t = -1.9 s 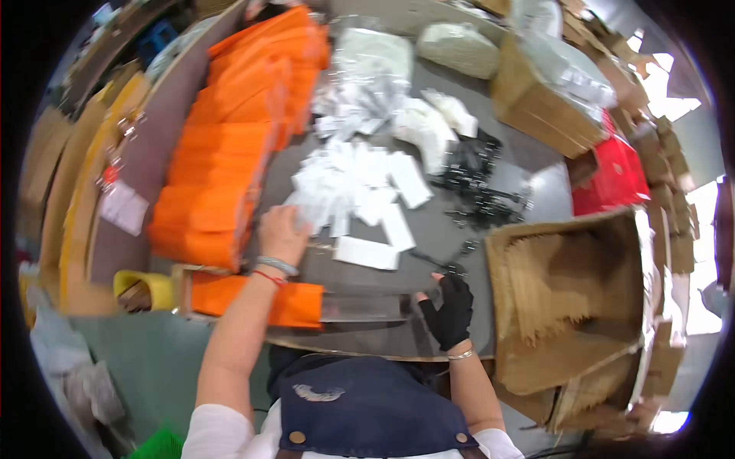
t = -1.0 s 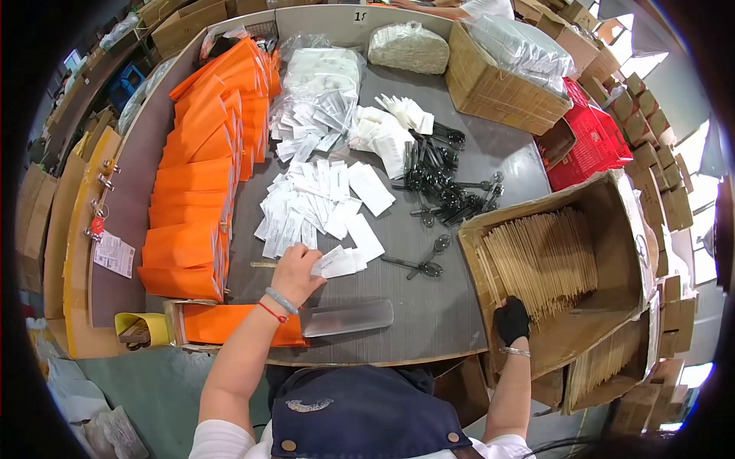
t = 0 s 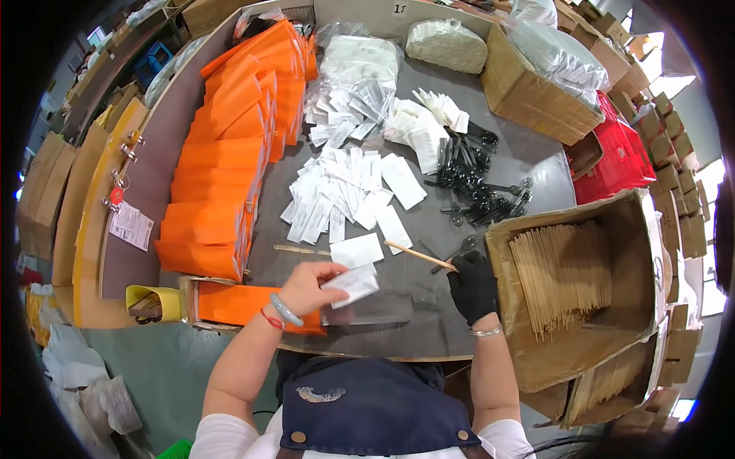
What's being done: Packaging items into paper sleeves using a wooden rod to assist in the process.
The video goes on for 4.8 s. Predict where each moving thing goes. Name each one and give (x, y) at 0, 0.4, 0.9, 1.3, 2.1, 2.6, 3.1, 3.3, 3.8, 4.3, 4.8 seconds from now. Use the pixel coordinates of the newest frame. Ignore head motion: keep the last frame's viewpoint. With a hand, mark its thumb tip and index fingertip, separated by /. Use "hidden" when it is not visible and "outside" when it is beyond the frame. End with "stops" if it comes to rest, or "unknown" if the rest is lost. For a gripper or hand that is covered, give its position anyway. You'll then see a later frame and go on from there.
clear plastic guide scoop: (370, 310) (370, 310) (370, 310) (370, 310) (396, 299) (374, 317) stops
orange paper sleeve: (255, 308) (255, 308) (255, 305) (272, 307) (213, 234) (200, 206) stops
pair of wooden chopsticks: (421, 256) (347, 309) (363, 310) (361, 314) hidden hidden hidden hidden hidden hidden hidden
white napkin and packet: (353, 285) (356, 313) (351, 311) hidden hidden hidden hidden hidden hidden hidden hidden
white napkin and packet: hidden hidden hidden hidden hidden hidden hidden hidden (361, 250) (361, 253) (365, 312)
black plastic spoon: (394, 280) (358, 295) (358, 300) hidden hidden hidden hidden hidden hidden hidden hidden
black plastic spoon: (458, 252) (458, 252) (458, 252) (458, 252) (458, 252) (458, 252) (458, 252) (458, 252) (458, 252) (458, 252) (440, 258)
left hand: (343, 296)/(347, 272) (340, 331)/(343, 309) (325, 334)/(326, 303) (346, 332)/(348, 294) (277, 266)/(281, 254) (328, 313)/(296, 277) (312, 242)/(301, 230) (312, 237)/(304, 232) (344, 265)/(336, 252) (347, 268)/(341, 255) (344, 326)/(349, 309)
right hand: (449, 270)/(450, 263) (380, 307)/(382, 299) (401, 315)/(391, 298) (380, 317)/(375, 305) (401, 319)/(417, 291) (385, 333)/(394, 301) (432, 295)/(444, 279) (517, 301)/(530, 295) (519, 304)/(528, 299) (506, 285)/(507, 286) (457, 260)/(457, 253)

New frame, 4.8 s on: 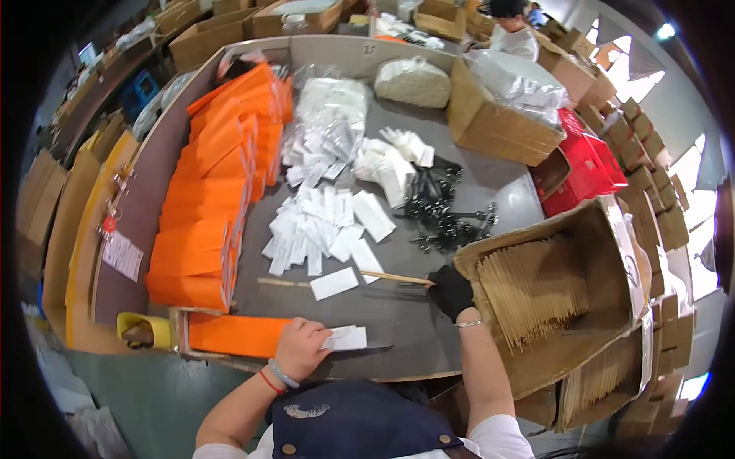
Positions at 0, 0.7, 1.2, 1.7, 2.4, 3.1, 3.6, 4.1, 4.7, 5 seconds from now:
orange paper sleeve: (247, 335) (247, 335) (260, 339) (270, 340) (189, 243) stops
pair of wooden chopsticks: (396, 278) (340, 324) (342, 343) hidden hidden hidden hidden hidden hidden hidden
pair of wooden chopsticks: hidden hidden hidden hidden hidden hidden hidden (400, 183) (336, 202) (354, 196)
white napkin and packet: (334, 283) (334, 283) (334, 283) (334, 283) (334, 283) (334, 283) (340, 287) (349, 294) (370, 291) (366, 300)
black plastic spoon: (411, 285) (344, 331) hidden hidden hidden hidden hidden hidden hidden hidden
stack of white napkins: (385, 168) (385, 168) (385, 168) (385, 168) (385, 168) (385, 168) (385, 168) (385, 168) (355, 218) (354, 236)
left hand: (326, 353)/(330, 336) (316, 363)/(322, 340) (323, 359)/(323, 325) (331, 351)/(341, 335) (313, 342)/(282, 307) (277, 264)/(269, 264) (327, 295)/(321, 283) (333, 299)/(331, 293) (356, 300)/(359, 290) (351, 311)/(351, 302)
right hand: (429, 285)/(428, 280) (372, 337)/(369, 320) (362, 344)/(358, 338) (351, 349)/(355, 327) (372, 354)/(381, 327) (490, 318)/(504, 312) (510, 321)/(512, 322) (423, 199)/(422, 195) (368, 207)/(358, 195) (384, 206)/(377, 190)

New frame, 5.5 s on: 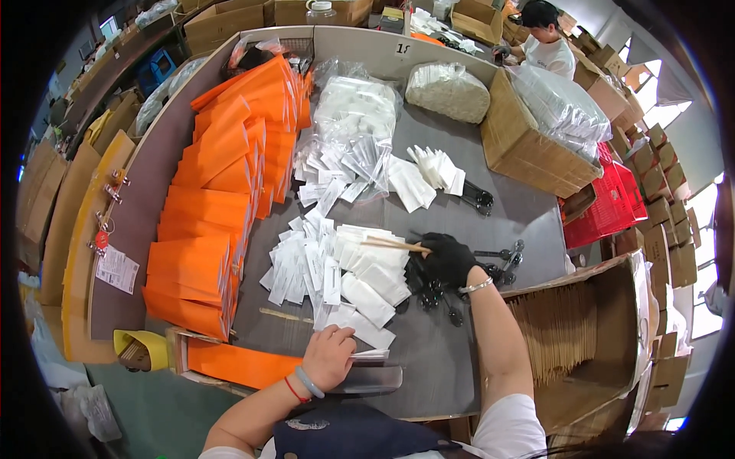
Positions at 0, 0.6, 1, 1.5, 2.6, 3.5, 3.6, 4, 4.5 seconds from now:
clear plastic guide scoop: (362, 379) (362, 379) (362, 379) (362, 379) (370, 380) (355, 378) (345, 376) (355, 378) (355, 378)
orange paper sleeve: (247, 364) (247, 364) (247, 364) (247, 364) (249, 369) (187, 275) stops
pair of wooden chopsticks: (396, 244) (394, 290) (404, 301) (357, 359) hidden hidden hidden hidden hidden
white napkin and packet: (367, 357) (348, 381) (347, 378) (338, 380) hidden hidden hidden hidden hidden
bunch of black plastic spoons: (442, 275) (447, 295) (440, 296) stops
left hand: (352, 358)/(351, 352) (334, 384)/(339, 374) (330, 396)/(337, 383) (314, 399)/(323, 377) (316, 380)/(324, 374) (317, 362)/(296, 330) (316, 340)/(301, 317) (294, 325)/(291, 318) (348, 338)/(349, 326)
right hand: (425, 255)/(420, 247) (408, 315)/(415, 308) (426, 324)/(430, 321) (377, 376)/(375, 360) (360, 393)/(370, 365) (328, 390)/(334, 363) (342, 381)/(349, 357) (499, 366)/(511, 361) (526, 363)/(528, 360)

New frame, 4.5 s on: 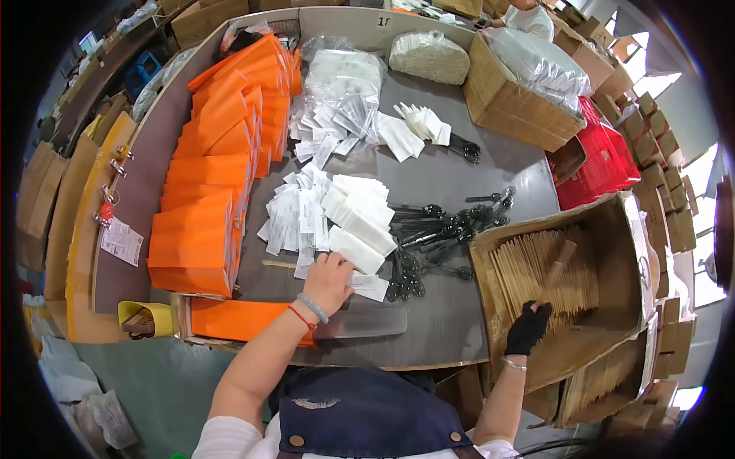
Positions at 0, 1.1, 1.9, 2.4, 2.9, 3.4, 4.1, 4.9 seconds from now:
orange paper sleeve: (250, 322) (250, 322) (260, 323) (247, 319) (185, 223) stops
pair of wooden chopsticks: (555, 273) (338, 313) (360, 326) hidden hidden hidden hidden hidden
white napkin and packet: (365, 285) (348, 326) hidden hidden hidden hidden hidden hidden
white napkin and packet: hidden (331, 281) (331, 281) (331, 281) (331, 281) (331, 281) (349, 280) (359, 312)
left hand: (349, 288)/(349, 275) (332, 348)/(342, 323) (334, 343)/(336, 309) (311, 326)/(317, 320) (317, 325)/(286, 291) (313, 293)/(294, 272) (314, 280)/(311, 276) (339, 319)/(333, 316)
right hand: (530, 307)/(531, 305) (370, 324)/(371, 312) (384, 329)/(382, 320) (367, 342)/(376, 310) (379, 339)/(391, 309) (323, 316)/(328, 291) (499, 302)/(509, 294) (510, 310)/(513, 312)

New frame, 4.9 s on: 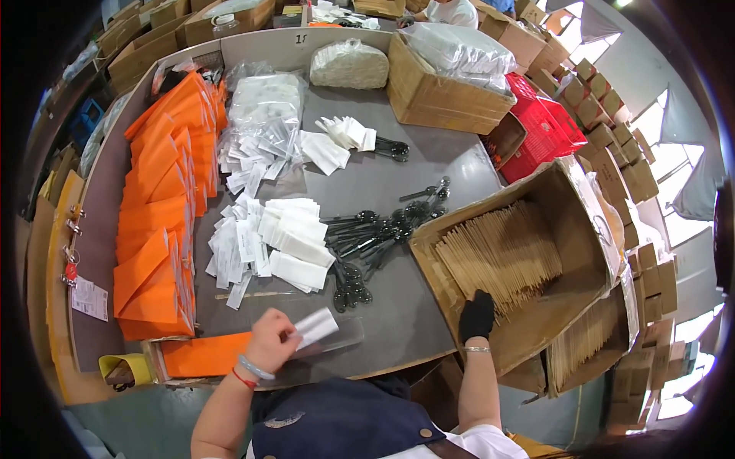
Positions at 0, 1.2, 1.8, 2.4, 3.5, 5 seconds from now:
clear plastic guide scoop: (327, 339) (327, 339) (327, 339) (327, 339) (316, 344) (301, 341)
orange paper sleeve: (218, 355) (218, 355) (216, 355) (236, 352) (141, 270) (141, 270)
pair of wooden chopsticks: hidden (304, 329) (318, 342) hidden hidden hidden
white napkin and packet: (314, 328) (314, 343) (307, 347) hidden hidden hidden
left hand: (297, 339)/(290, 336) (292, 371)/(297, 355) (275, 369)/(267, 337) (300, 359)/(295, 325) (282, 349)/(243, 320) (288, 277)/(290, 270)
right hand: (469, 297)/(472, 297) (335, 326)/(338, 318) (356, 339)/(340, 327) (316, 349)/(315, 338) (331, 360)/(332, 327) (484, 288)/(486, 284)

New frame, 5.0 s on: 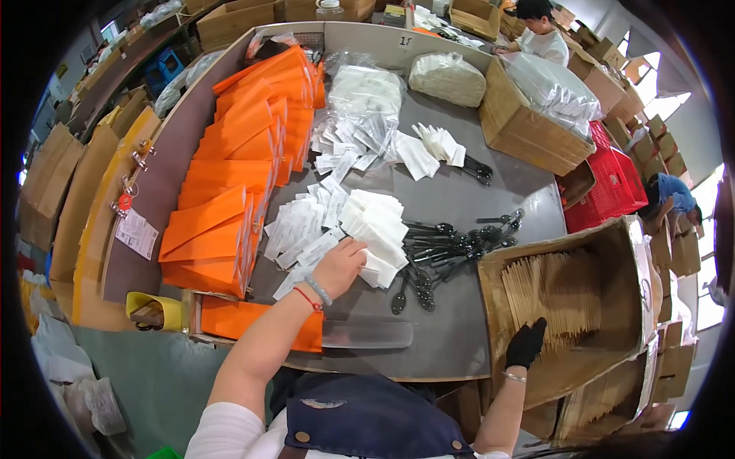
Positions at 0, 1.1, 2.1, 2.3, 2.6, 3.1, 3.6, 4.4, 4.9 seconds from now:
clear plastic guide scoop: (367, 334) (367, 334) (367, 334) (367, 334) (367, 334) (387, 332) (399, 322) (359, 337) (368, 335)
orange paper sleeve: (258, 324) (258, 324) (258, 324) (261, 321) (277, 325) (285, 325) (212, 243) (206, 233) (206, 233)
pair of wooden chopsticks: hidden (493, 291) (367, 326) (360, 335) (365, 339) hidden hidden hidden hidden
white napkin and packet: (373, 269) (373, 283) (350, 335) (348, 335) hidden hidden hidden hidden hidden
small white packet: hidden hidden hidden hidden hidden hidden (319, 280) (319, 280) (308, 290)
left hand: (357, 267)/(361, 261) (361, 296)/(362, 289) (324, 356)/(331, 328) (319, 351)/(323, 318) (344, 353)/(358, 321) (350, 345)/(361, 321) (268, 267)/(268, 255) (322, 316)/(313, 284) (304, 296)/(304, 286)
right hand: (530, 325)/(533, 322) (470, 310)/(466, 307) (401, 339)/(397, 323) (396, 341)/(387, 329) (385, 343)/(384, 335) (357, 347)/(371, 329) (403, 342)/(418, 314) (354, 342)/(361, 315) (511, 331)/(518, 332)

